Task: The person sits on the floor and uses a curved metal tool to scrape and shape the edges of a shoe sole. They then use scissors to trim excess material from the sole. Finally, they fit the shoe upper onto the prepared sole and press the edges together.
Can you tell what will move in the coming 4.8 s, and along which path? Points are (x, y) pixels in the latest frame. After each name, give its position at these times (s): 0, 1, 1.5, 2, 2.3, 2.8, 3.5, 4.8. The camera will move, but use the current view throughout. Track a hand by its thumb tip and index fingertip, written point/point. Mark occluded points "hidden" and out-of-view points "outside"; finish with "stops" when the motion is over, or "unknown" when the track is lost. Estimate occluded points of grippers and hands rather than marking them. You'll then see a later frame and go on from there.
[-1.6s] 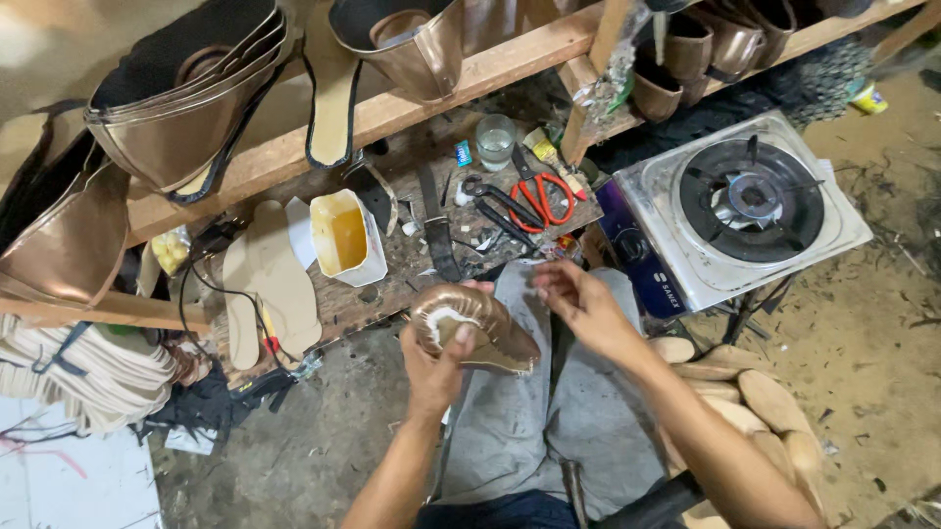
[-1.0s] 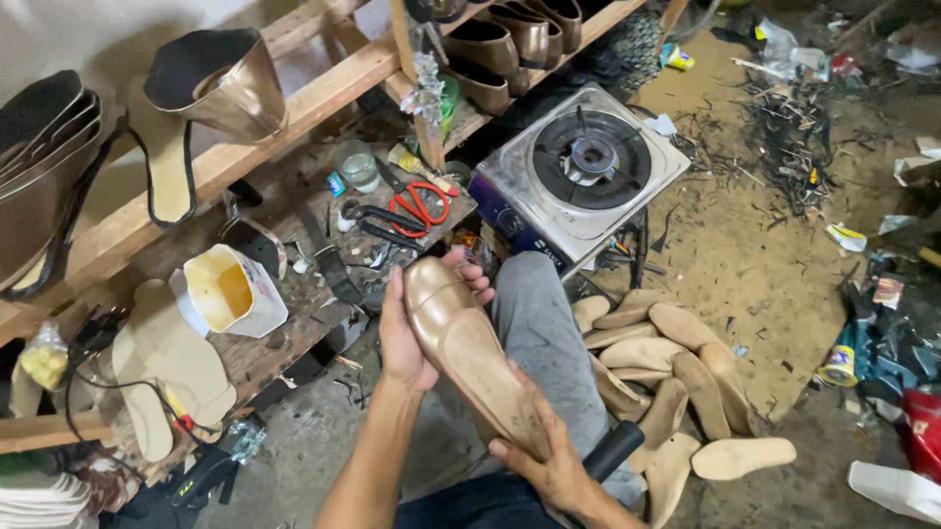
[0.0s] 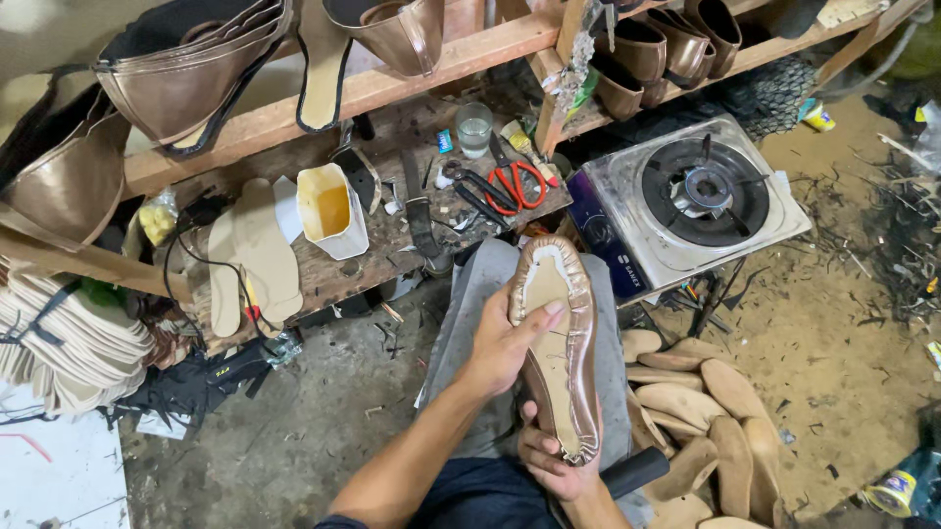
bronze shoe on a wooden last: (559, 347) (551, 344) (541, 301) (528, 294) (530, 295) (528, 297) (525, 285) (544, 290)
curved metal hammer with black handle: (632, 473) (632, 473) (632, 473) (611, 438) (759, 436) (663, 340) (697, 329) (582, 506)
left hand: (557, 306)/(558, 282) (525, 249)/(558, 240) (547, 274)/(553, 234) (543, 326)/(560, 250) (543, 331)/(562, 253) (545, 326)/(563, 254) (540, 317)/(552, 247) (565, 319)/(540, 233)
right hand: (593, 393)/(541, 393) (538, 422)/(578, 379) (575, 432)/(593, 386) (614, 464)/(616, 436) (747, 456)/(730, 403) (630, 351)/(629, 368) (651, 331)/(637, 342) (609, 467)/(613, 453)

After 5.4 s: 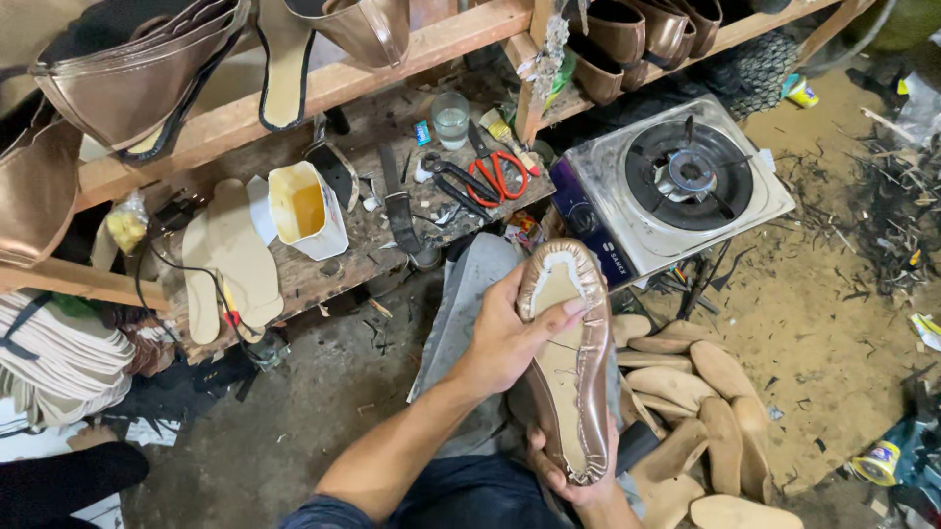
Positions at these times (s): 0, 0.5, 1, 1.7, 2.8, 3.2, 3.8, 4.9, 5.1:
bronze shoe on a wooden last: (568, 360) (505, 251) (500, 262) (498, 247) (471, 232) (477, 230) (467, 225) (531, 315) (533, 317)
curved metal hammer with black handle: (632, 447) (582, 475) (629, 348) (603, 224) (544, 237) (572, 269) (564, 288) (564, 491) (564, 491)
left hand: (578, 306)/(579, 268) (527, 263)/(514, 204) (513, 248)/(518, 224) (512, 231)/(513, 209) (485, 210)/(479, 174) (495, 205)/(484, 170) (484, 202)/(475, 170) (478, 202)/(552, 213) (480, 204)/(552, 215)
right hand: (600, 402)/(549, 412) (607, 487)/(602, 430) (629, 389)/(627, 345) (564, 253)/(563, 199) (532, 264)/(541, 244) (534, 260)/(548, 236) (543, 310)/(544, 305) (518, 407)/(565, 353) (520, 405)/(568, 353)

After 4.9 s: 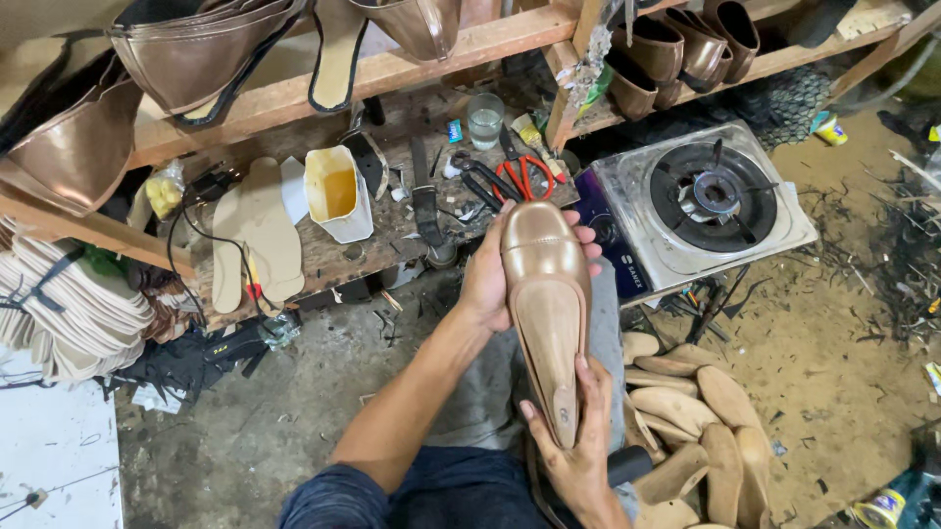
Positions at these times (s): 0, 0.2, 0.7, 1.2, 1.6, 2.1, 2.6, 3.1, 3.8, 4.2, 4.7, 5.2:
bronze shoe on a wooden last: (548, 316) (550, 318) (570, 324) (570, 318) (582, 311) (596, 278) (545, 189) (511, 42) outside stops
bronze shoe upper with black lining: (413, 23) (413, 23) (413, 23) (413, 23) (413, 23) (413, 23) (413, 23) (413, 23) (413, 23) (413, 23) outside outside
left hand: (509, 200)/(579, 218) (510, 202)/(579, 220) (545, 276)/(572, 257) (562, 288)/(567, 274) (552, 282)/(552, 250) (591, 338)/(536, 248) (546, 291)/(527, 239) (533, 108)/(497, 60) (583, 53)/outside (444, 35)/outside (444, 41)/outside (450, 52)/(427, 9)
right hand: (526, 406)/(578, 357) (528, 404)/(581, 357) (628, 393)/(563, 364) (620, 379)/(560, 382) (632, 384)/(569, 377) (577, 368)/(625, 325) (545, 339)/(598, 271) (566, 359)/(566, 333) (561, 344)/(556, 335) stops

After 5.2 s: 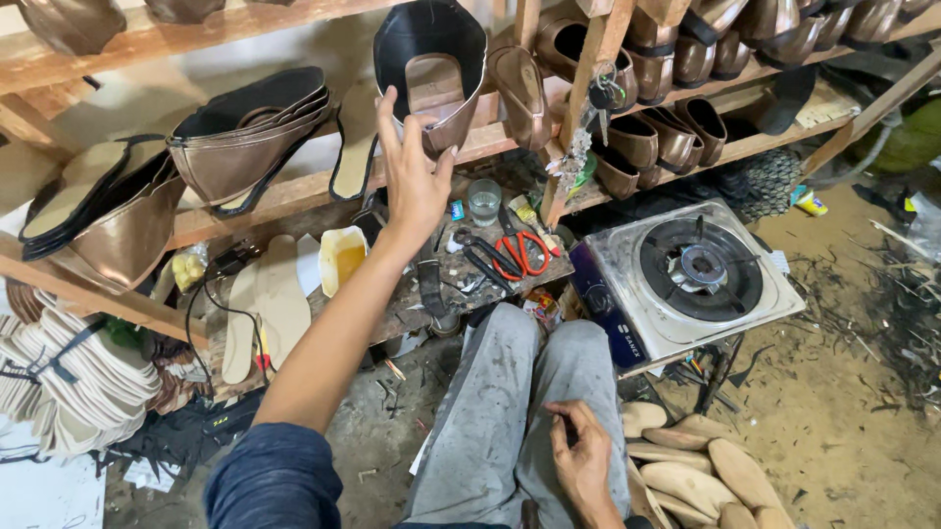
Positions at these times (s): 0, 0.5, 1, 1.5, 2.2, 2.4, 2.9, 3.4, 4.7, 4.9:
bronze shoe upper with black lining: (431, 73) (446, 134) stops
black and tan insole: (354, 143) (358, 128) (518, 312) (592, 396) (602, 417) (602, 420) (606, 423) (597, 412) hidden hidden
wooden shoe last: outside outside outside outside outside outside outside outside (517, 332) (518, 319)
left hand: (452, 152)/(432, 121) (381, 151)/(344, 124) (500, 353)/(506, 300) (566, 345)/(615, 357) (583, 371)/(626, 399) (585, 374)/(624, 403) (590, 373)/(628, 402) (571, 361)/(617, 376) (492, 280)/(532, 272) (487, 268)/(526, 255)
right hand: (560, 417)/(552, 408) (562, 420)/(554, 408) (555, 427)/(545, 405) (625, 483)/(622, 462) outside/(643, 517) outside outside outside (591, 422)/(567, 375) (545, 432)/(563, 381)

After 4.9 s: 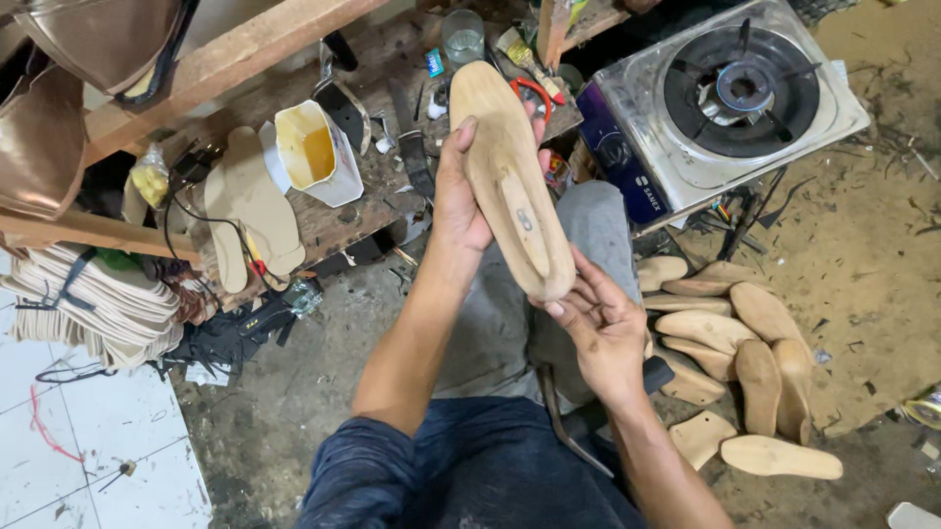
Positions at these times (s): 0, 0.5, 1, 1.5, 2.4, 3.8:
black and tan insole: hidden hidden hidden (506, 132) (579, 195) (519, 198)
wooden shoe last: (512, 182) (513, 181) (513, 182) (538, 224) (588, 211) (542, 206)
left hand: (467, 124)/(517, 100) (465, 122)/(523, 107) (466, 123)/(522, 109) (470, 171)/(556, 149) (592, 247)/(589, 165) (536, 228)/(535, 215)
right hand: (553, 303)/(571, 247) (560, 295)/(574, 253) (556, 296)/(570, 254) (565, 346)/(555, 283) (599, 307)/(648, 259) (500, 111)/(490, 105)

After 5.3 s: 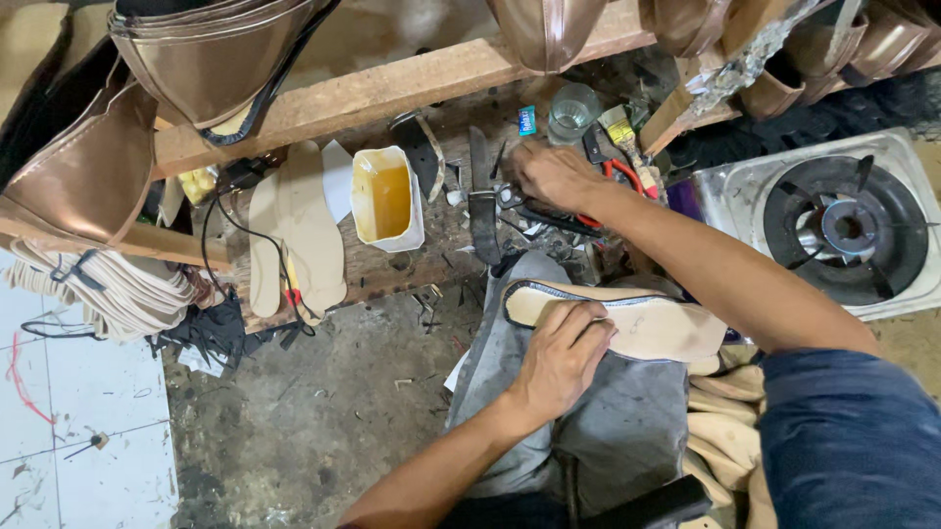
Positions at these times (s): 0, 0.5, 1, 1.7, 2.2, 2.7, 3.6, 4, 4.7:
curved metal hammer with black handle: (640, 510) (640, 510) (640, 510) outside (723, 419) (712, 406) outside outside outside
black and tan insole: (588, 301) (599, 318) (644, 325) (666, 338) (665, 335) (665, 334) (655, 324) (670, 224) hidden
wooden shoe last: (625, 323) (621, 328) (673, 338) (674, 342) (672, 339) (673, 338) (660, 330) (687, 279) (645, 265)
left hand: (607, 343)/(612, 328) (617, 344)/(625, 334) (640, 344)/(654, 334) (665, 349)/(673, 341) (658, 348)/(671, 338) (660, 353)/(689, 302) (640, 337)/(672, 313) (667, 318)/(667, 252) (612, 283)/(667, 265)
right hand: (524, 177)/(523, 161) (668, 320)/(674, 306) (655, 344)/(666, 341) outside/(647, 512) (675, 424)/(676, 440) (659, 412)/(661, 418) (680, 526)/(661, 496) (749, 472)/(718, 452) (681, 428)/(649, 377)

